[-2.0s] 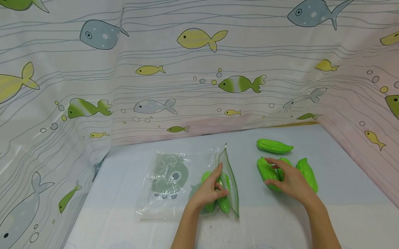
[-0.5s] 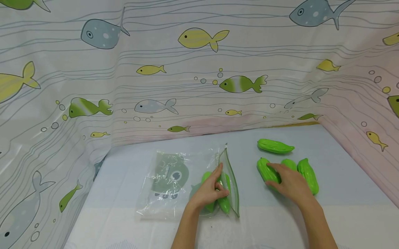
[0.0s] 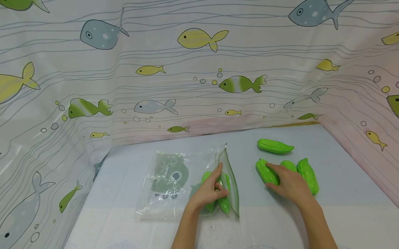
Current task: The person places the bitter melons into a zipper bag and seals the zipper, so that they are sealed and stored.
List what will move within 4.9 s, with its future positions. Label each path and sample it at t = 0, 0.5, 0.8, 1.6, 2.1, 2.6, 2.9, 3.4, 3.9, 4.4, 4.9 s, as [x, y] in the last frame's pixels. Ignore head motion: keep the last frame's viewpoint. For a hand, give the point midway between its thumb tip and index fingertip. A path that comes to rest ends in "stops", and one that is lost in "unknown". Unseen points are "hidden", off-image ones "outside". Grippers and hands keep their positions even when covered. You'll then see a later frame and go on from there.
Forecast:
green bitter melon: [268, 175] [267, 174] [268, 175] [266, 175] [266, 175] [262, 174] [261, 173] [258, 172] [255, 173] [251, 174] [249, 175]
right hand: [264, 175] [266, 175] [266, 177] [265, 178] [265, 178] [261, 176] [259, 176] [257, 176] [254, 177] [249, 177] [247, 178]

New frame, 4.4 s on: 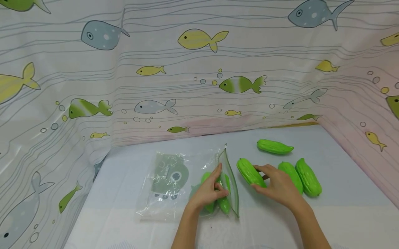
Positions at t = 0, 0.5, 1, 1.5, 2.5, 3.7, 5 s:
green bitter melon: [251, 174] [249, 176] [248, 176] [244, 176] [235, 186] [230, 189] [225, 196]
right hand: [250, 177] [247, 178] [246, 179] [241, 179] [234, 183] [230, 191] [237, 191]

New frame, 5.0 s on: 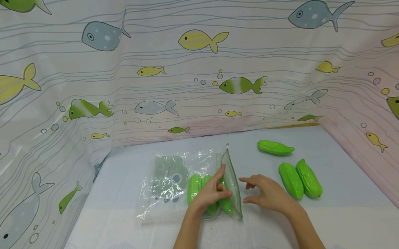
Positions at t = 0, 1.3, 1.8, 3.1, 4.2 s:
right hand: [238, 192] [250, 188] [253, 188] [256, 187] [271, 186]

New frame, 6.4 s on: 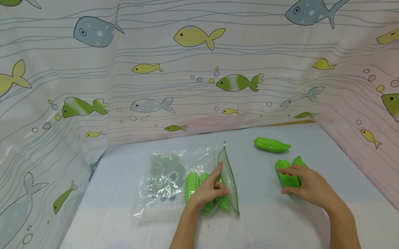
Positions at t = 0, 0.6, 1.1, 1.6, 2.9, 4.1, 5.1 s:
right hand: [277, 183] [279, 183] [281, 182] [283, 181] [283, 179] stops

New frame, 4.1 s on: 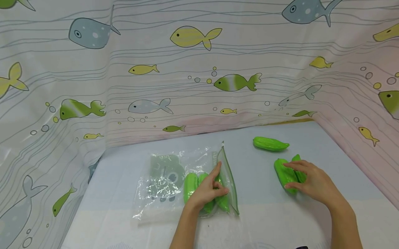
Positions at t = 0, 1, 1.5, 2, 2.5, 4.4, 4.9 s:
green bitter melon: [286, 176] [286, 176] [286, 176] [285, 176] [283, 176] [277, 172] [271, 171]
right hand: [282, 177] [284, 176] [284, 177] [283, 178] [281, 178] [275, 175] [269, 173]

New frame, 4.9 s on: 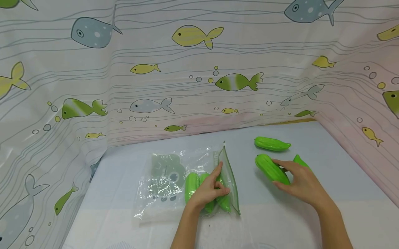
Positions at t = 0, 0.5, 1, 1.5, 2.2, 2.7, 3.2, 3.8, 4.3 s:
green bitter melon: [272, 171] [266, 172] [260, 174] [256, 175] [254, 176] [251, 177] [249, 178] [243, 182] [238, 185]
right hand: [271, 173] [264, 174] [258, 176] [254, 177] [251, 177] [248, 179] [246, 180] [240, 183] [235, 186]

